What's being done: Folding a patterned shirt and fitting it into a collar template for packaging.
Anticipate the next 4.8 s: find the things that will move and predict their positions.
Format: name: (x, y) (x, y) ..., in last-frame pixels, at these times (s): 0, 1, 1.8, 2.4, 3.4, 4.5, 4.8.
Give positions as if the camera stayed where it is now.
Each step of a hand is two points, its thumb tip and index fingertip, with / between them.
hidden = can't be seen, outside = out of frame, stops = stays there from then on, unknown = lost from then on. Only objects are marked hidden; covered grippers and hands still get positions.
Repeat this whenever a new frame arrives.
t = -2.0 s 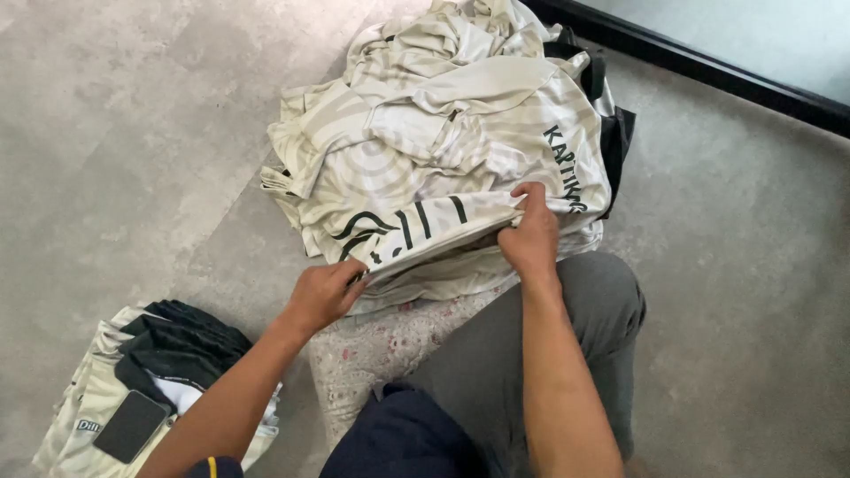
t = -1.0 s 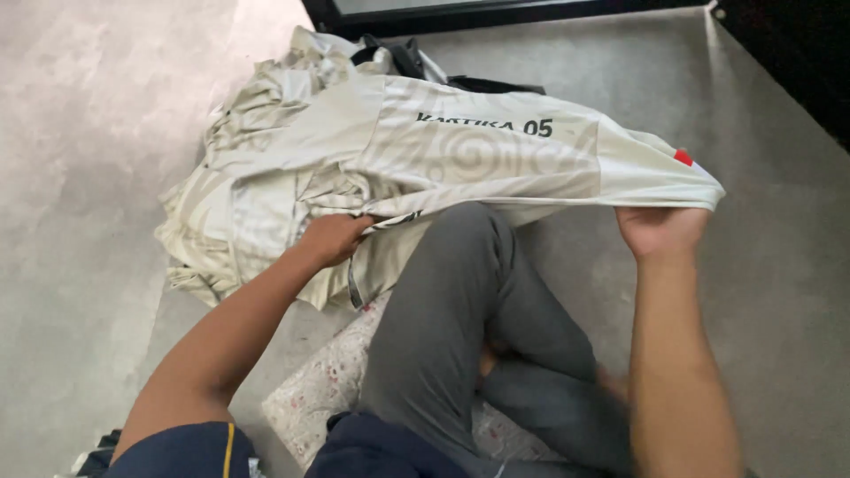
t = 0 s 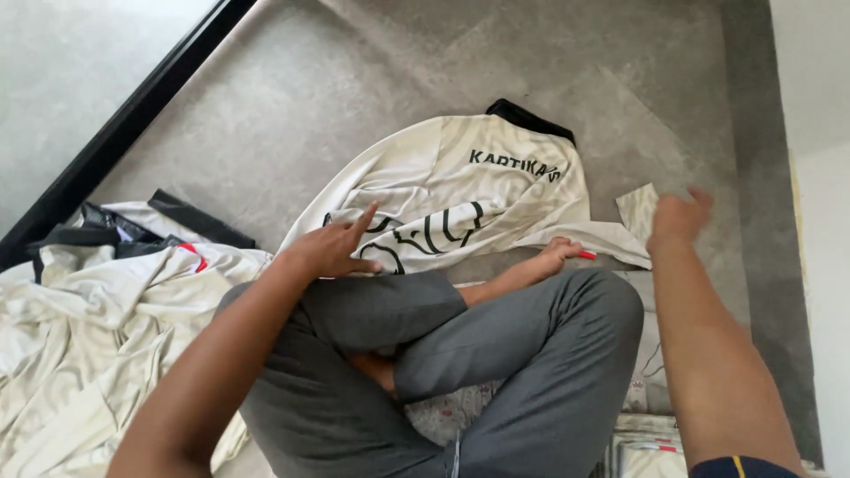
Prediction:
cream patterned long-sleeve shirt with black collar: (445, 193) (492, 180) (492, 179) (486, 174) (484, 167) stops
left hand: (377, 269)/(376, 209) (388, 234)/(390, 210) (342, 183)/(335, 176) (345, 171)/(342, 168) (342, 166)/(325, 146) (350, 147)/(344, 130) (340, 142)/(339, 133)
right hand: (667, 201)/(690, 187) (535, 157)/(572, 132) (524, 150)/(524, 118) (519, 137)/(523, 136) (523, 131)/(526, 128) (511, 143)/(513, 137) (511, 138)/(514, 134)

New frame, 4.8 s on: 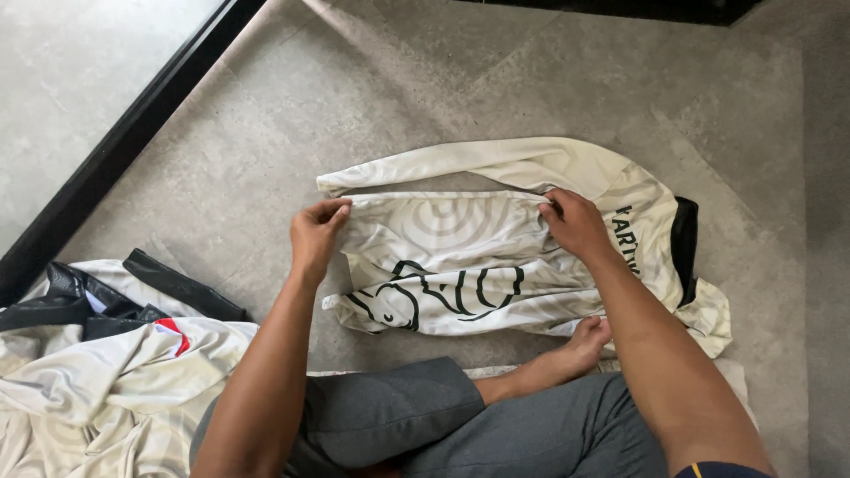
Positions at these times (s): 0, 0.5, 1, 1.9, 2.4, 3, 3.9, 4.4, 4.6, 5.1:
cream patterned long-sleeve shirt with black collar: (513, 243) (512, 245) (521, 243) (518, 213) (521, 195) (509, 206) (504, 251) (511, 251) (505, 245) (497, 249)
left hand: (349, 212)/(348, 201) (333, 212)/(331, 206) (349, 216)/(345, 203) (391, 254)/(392, 203) (386, 243)/(395, 182) (372, 396)/(378, 346) (444, 366)/(451, 335) (493, 337)/(495, 336) (476, 354)/(481, 345) (430, 358)/(430, 339)
right hand: (543, 210)/(546, 203) (551, 203)/(553, 193) (562, 195)/(579, 165) (546, 259)/(555, 217) (562, 226)/(575, 188) (521, 330)/(519, 303) (538, 351)/(530, 339) (552, 348)/(544, 330) (583, 334)/(572, 316) (620, 313)/(615, 294)

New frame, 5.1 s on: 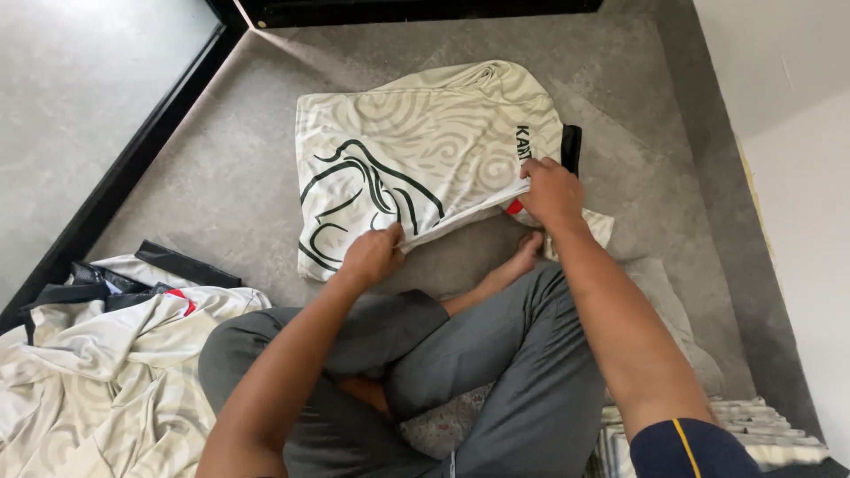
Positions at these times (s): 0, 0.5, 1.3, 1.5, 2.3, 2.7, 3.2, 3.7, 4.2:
cream patterned long-sleeve shirt with black collar: (432, 159) (434, 151) (432, 154) (434, 156) (424, 152) (424, 149) (425, 151) (433, 176) (438, 177)
left hand: (397, 255)/(395, 242) (354, 255)/(355, 245) (325, 270)/(318, 254) (341, 274)/(341, 251) (334, 274)/(322, 250) (315, 251)/(314, 246) (274, 216)/(280, 216) (288, 237)/(290, 238) (340, 225)/(336, 196)
right hand: (531, 193)/(526, 180) (557, 181)/(539, 164) (548, 195)/(540, 179) (549, 180)/(548, 166) (552, 170)/(546, 164) (552, 172)/(538, 153) (593, 180)/(580, 160) (580, 226)/(557, 201) (526, 192)/(525, 170)

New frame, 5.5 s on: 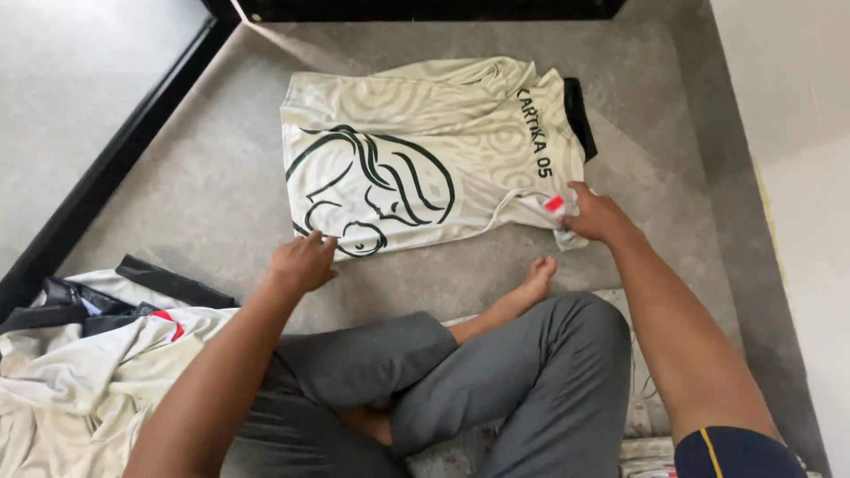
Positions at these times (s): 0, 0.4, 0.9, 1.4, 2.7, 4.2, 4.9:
left hand: (329, 275)/(326, 246) (333, 284)/(325, 264) (324, 266)/(327, 263) (309, 263)/(309, 258) (293, 236)/(288, 232) (297, 246)/(287, 223) (291, 228)/(285, 227)
right hand: (562, 220)/(569, 188) (545, 236)/(556, 224) (567, 201)/(561, 192) (592, 221)/(584, 213) (650, 193)/(650, 204) (556, 198)/(567, 185) (569, 200)/(573, 195)

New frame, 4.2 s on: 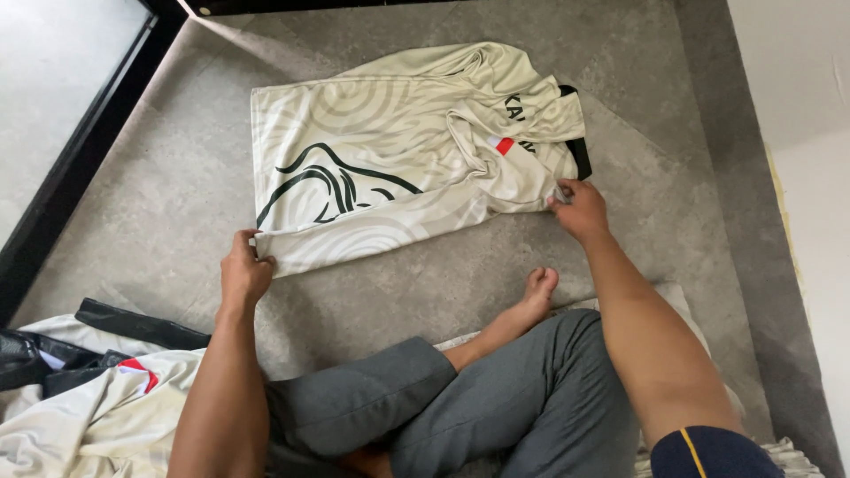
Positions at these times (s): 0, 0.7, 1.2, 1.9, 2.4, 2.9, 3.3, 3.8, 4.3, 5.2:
left hand: (270, 262)/(258, 237) (262, 243)/(256, 240) (245, 231)/(246, 229) (240, 229)/(242, 229) (239, 227)/(243, 228) (257, 241)/(228, 234) (267, 274)/(253, 264) (257, 268)/(245, 260) (288, 235)/(281, 216) (270, 227)/(265, 225)
right hand: (550, 200)/(561, 184) (564, 203)/(568, 197) (560, 197)/(565, 194) (566, 190)/(569, 187) (569, 188)/(573, 186) (603, 188)/(605, 181) (579, 225)/(588, 212) (585, 220)/(588, 217) (569, 194)/(570, 190) (566, 183)/(568, 186)

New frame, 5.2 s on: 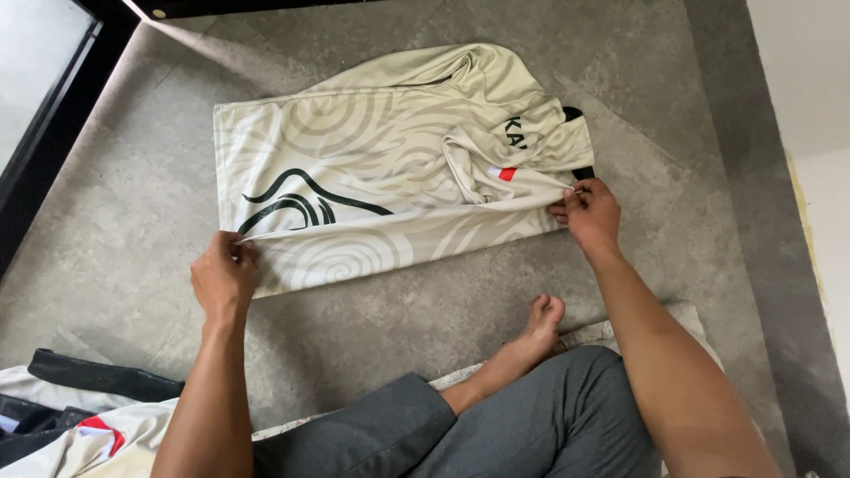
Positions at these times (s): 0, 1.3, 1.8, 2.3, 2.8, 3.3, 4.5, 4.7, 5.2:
cream patterned long-sleeve shirt with black collar: (401, 173) (427, 184) (433, 189) (441, 190) (441, 190) (420, 188) (478, 189) (462, 191) (427, 187)
left hand: (247, 248)/(241, 246) (349, 298)/(317, 253) (338, 312)/(300, 267) (331, 296)/(273, 270) (461, 299)/(452, 248) (474, 161)/(454, 150) (509, 75)/(507, 65) (447, 163)/(444, 148) (390, 256)/(365, 242)
right hand: (564, 189)/(566, 191) (552, 276)/(551, 238) (569, 285)/(576, 245) (572, 294)/(582, 252) (574, 289)/(586, 247) (573, 288)/(586, 243) (582, 291)/(602, 244) (577, 291)/(591, 246) (575, 294)/(588, 249)

